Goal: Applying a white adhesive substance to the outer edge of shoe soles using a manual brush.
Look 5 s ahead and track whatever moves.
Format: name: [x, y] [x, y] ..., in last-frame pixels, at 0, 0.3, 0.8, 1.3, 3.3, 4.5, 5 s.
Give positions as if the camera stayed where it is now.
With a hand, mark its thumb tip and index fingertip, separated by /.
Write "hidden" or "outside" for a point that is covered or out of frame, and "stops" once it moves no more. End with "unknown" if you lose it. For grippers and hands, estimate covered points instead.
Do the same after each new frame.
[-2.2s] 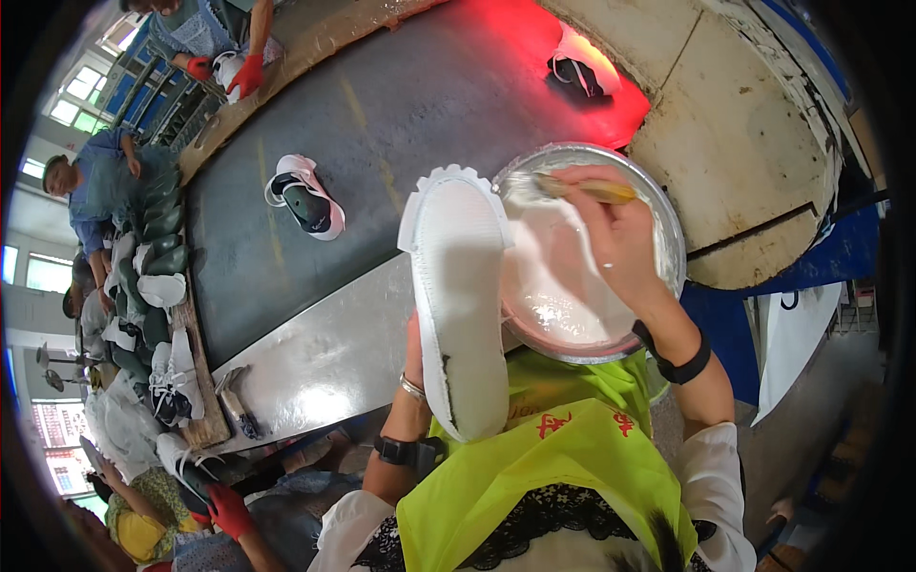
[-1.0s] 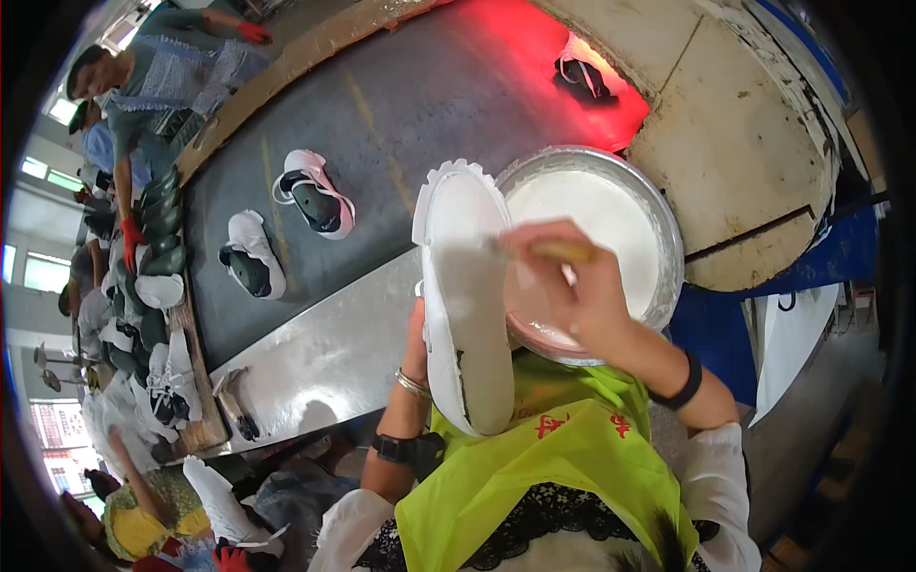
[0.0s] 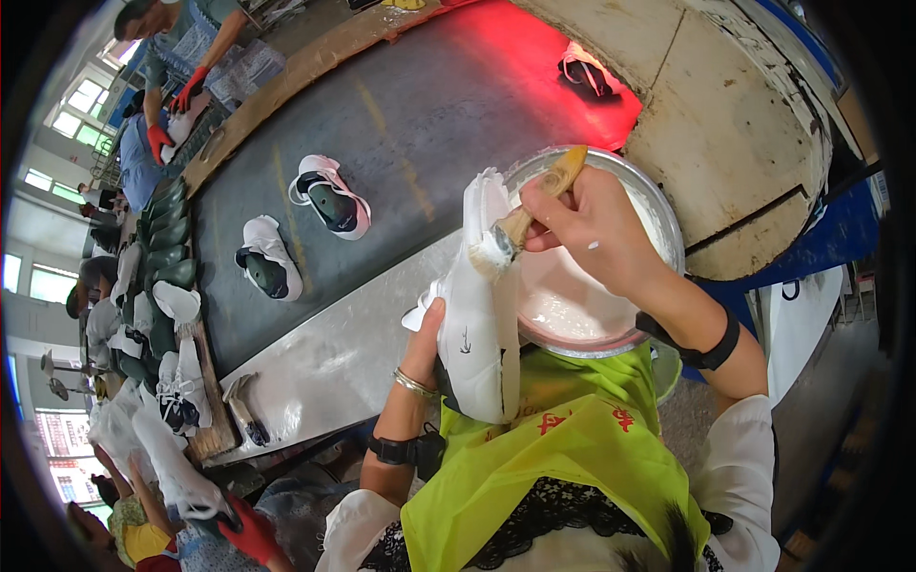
wooden-handled glue brush: [530, 209] [539, 147] [498, 207] [514, 193] [679, 229] [637, 254] [580, 225]
white sneaker on green last: [479, 300] [491, 298] [458, 304] [438, 311] [581, 68] stops
white sneaker on green last: [332, 197] [332, 197] [332, 197] [332, 197] [332, 197] [281, 220] [364, 318]
left hand: [437, 297]/[466, 294] [437, 296]/[469, 292] [419, 306]/[448, 293] [400, 314]/[433, 299] [578, 84]/[569, 103] [314, 269]/[338, 247] [369, 400]/[398, 383]
right hand: [530, 187]/[528, 213] [543, 135]/[538, 144] [490, 211]/[483, 198] [515, 187]/[516, 197] [692, 227]/[686, 229] [662, 244]/[651, 236] [580, 220]/[578, 214]

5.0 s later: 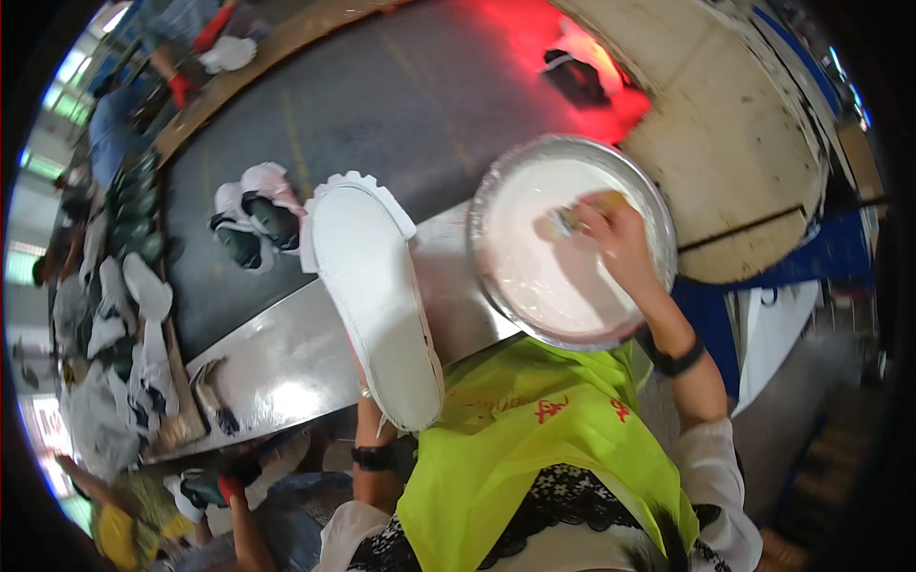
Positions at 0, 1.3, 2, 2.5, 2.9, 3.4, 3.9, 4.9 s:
wooden-handled glue brush: [584, 213] [550, 153] [525, 242] [531, 178] [546, 252] [535, 192] [528, 234] [522, 239]
white sneaker on green last: [372, 300] [468, 286] [453, 278] [463, 284] [450, 283] [430, 294] [398, 304] [390, 289]
left hand: [356, 383]/[385, 364] [411, 277]/[453, 278] [396, 273]/[440, 271] [406, 276]/[451, 276] [388, 274]/[434, 268] [372, 286]/[422, 274] [353, 300]/[396, 284] [339, 288]/[378, 272]
right hand: [584, 208]/[581, 202] [552, 152]/[543, 152] [526, 251]/[519, 243] [539, 156]/[527, 167] [542, 251]/[535, 239] [544, 176]/[536, 177] [537, 215]/[521, 217] [518, 240]/[510, 239]

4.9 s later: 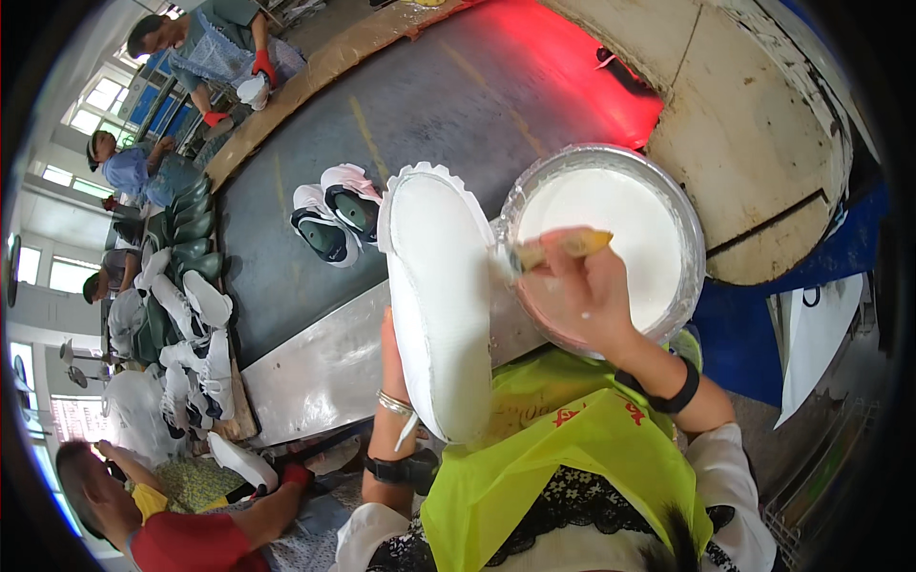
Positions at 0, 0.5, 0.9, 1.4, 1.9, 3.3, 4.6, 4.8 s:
wooden-handled glue brush: [551, 250] [672, 242] [679, 233] [663, 254] [614, 232] [588, 235] [556, 227] [541, 214]
white sneaker on green last: [438, 300] [517, 95] [584, 84] stops
white sneaker on green last: [353, 202] [353, 202] [353, 202] [348, 233] [346, 235] [394, 333] [482, 305] [476, 303]
left hand: [392, 301]/[428, 287] [487, 80]/[514, 85] [531, 86]/[514, 100] [363, 267]/[325, 234] [379, 269]/[331, 230] [396, 391]/[418, 357] [479, 359]/[461, 309] [476, 356]/[452, 306]
right hand: [547, 252]/[541, 251] [683, 249]/[680, 239] [695, 231]/[695, 229] [686, 249]/[677, 238] [640, 226]/[634, 216] [586, 231]/[585, 225] [549, 217]/[548, 217] [537, 218]/[536, 218]

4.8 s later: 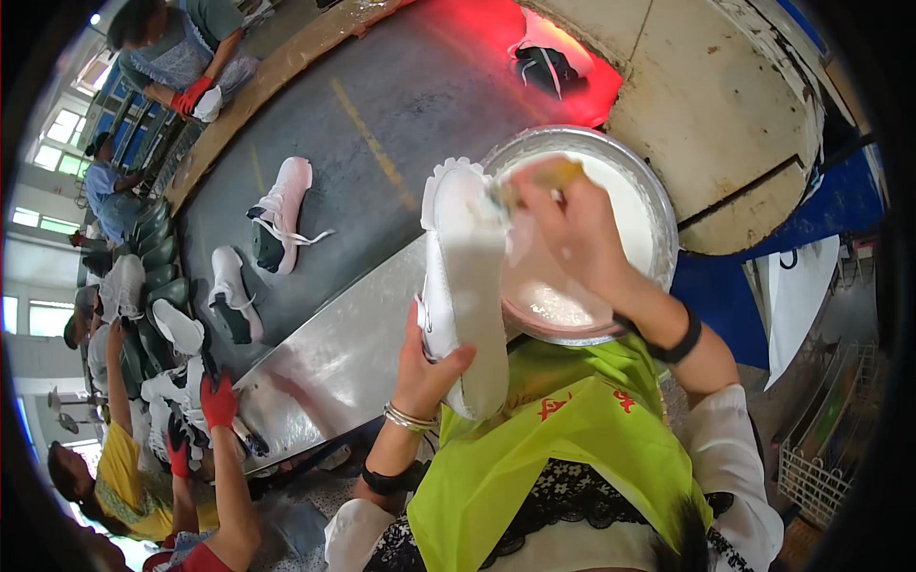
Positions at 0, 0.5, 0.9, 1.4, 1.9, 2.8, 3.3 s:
wooden-handled glue brush: [530, 184] [520, 142] [515, 164] [521, 130] [540, 149] [547, 217] [657, 210]
white sneaker on green last: [465, 289] [480, 295] [474, 295] [475, 299] [451, 295] [432, 240] [497, 77]
left hand: [469, 346]/[435, 294] [485, 357]/[443, 294] [480, 357]/[436, 297] [472, 364]/[430, 298] [446, 368]/[420, 306] [425, 279]/[400, 243] [523, 62]/[469, 69]
right hand: [526, 189]/[524, 189] [521, 131]/[517, 139] [517, 149]/[512, 165] [515, 131]/[513, 144] [549, 158]/[543, 154] [550, 213]/[546, 212] [675, 203]/[663, 205]

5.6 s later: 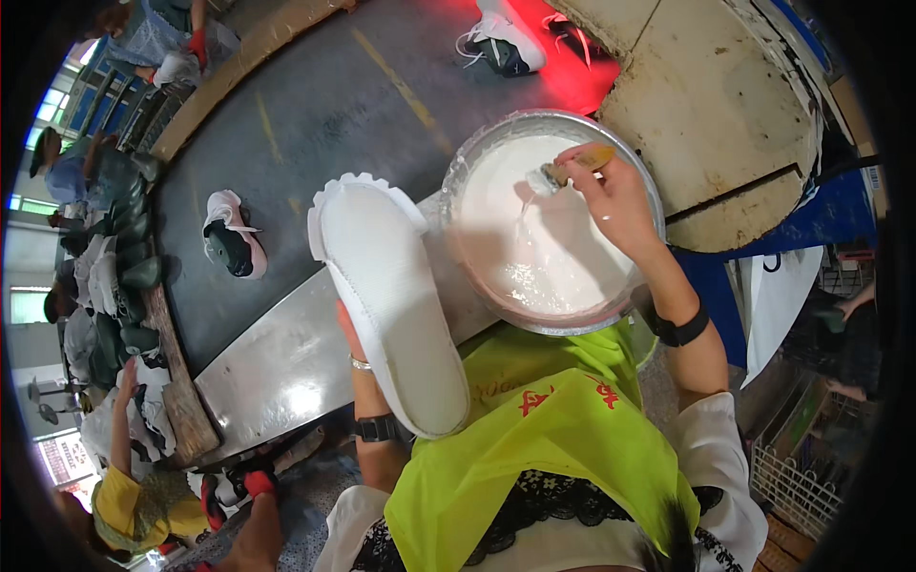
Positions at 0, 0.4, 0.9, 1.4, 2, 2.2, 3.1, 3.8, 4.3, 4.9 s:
wooden-handled glue brush: [572, 166] [504, 167] [503, 138] [480, 197] [488, 144] [465, 191] [522, 263] [393, 205] [406, 230] [405, 181]
white sneaker on green last: [388, 305] [446, 292] [461, 293] [440, 304] [453, 311] [455, 312] [410, 319] [316, 365] [311, 379] [319, 382]
left hand: [321, 288]/[347, 235] [380, 292]/[432, 275] [410, 296]/[448, 279] [385, 305]/[431, 284] [411, 295]/[441, 296] [415, 298]/[441, 298] [356, 325]/[402, 283] [327, 357]/[374, 306] [313, 369]/[366, 317] [321, 303]/[375, 262]
right hand: [566, 169]/[562, 168] [505, 172]/[492, 160] [504, 143]/[497, 143] [478, 202]/[469, 189] [491, 123]/[484, 138] [466, 163]/[459, 187] [514, 269]/[502, 263] [418, 161]/[396, 175] [406, 204]/[395, 210] [406, 157]/[393, 161]

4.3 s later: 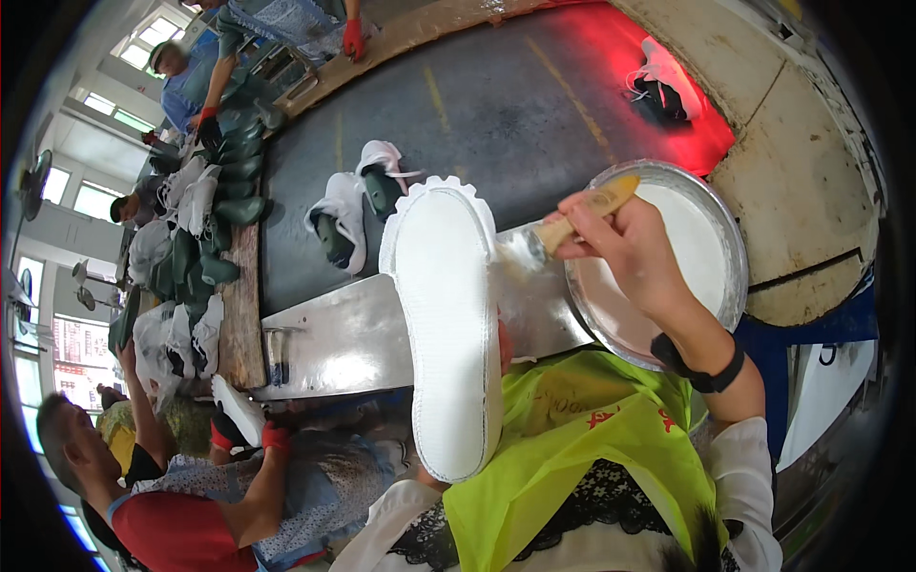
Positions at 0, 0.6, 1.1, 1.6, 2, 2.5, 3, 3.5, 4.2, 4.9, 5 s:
wooden-handled glue brush: [568, 225] [591, 181] [537, 170] [713, 224] [754, 266] [727, 259] [742, 245] [730, 286] [736, 262] [673, 245] [641, 218]
white sneaker on green last: [447, 326] [466, 328] [455, 323] [598, 61] [630, 79] stops
white sneaker on green last: [384, 176] [384, 176] [384, 176] [384, 176] [384, 176] [417, 134] [384, 157] [436, 276] [398, 280] [435, 278] [453, 255]
left hand: [429, 328]/[493, 296] [459, 270]/[514, 251] [451, 236]/[496, 229] [524, 65]/[535, 92] [624, 78]/[606, 92] [435, 164]/[384, 151] [413, 168]/[390, 185] [450, 301]/[404, 275] [464, 288]/[405, 265] [434, 304]/[451, 302] [447, 291]/[458, 279]
right hand: [578, 202]/[560, 206] [601, 162]/[581, 164] [536, 156]/[530, 164] [718, 226]/[714, 217] [767, 262]/[762, 268] [741, 257]/[751, 245] [768, 237]/[763, 226] [747, 278]/[757, 252] [759, 259]/[746, 261] [677, 240]/[670, 239] [642, 211]/[639, 210]

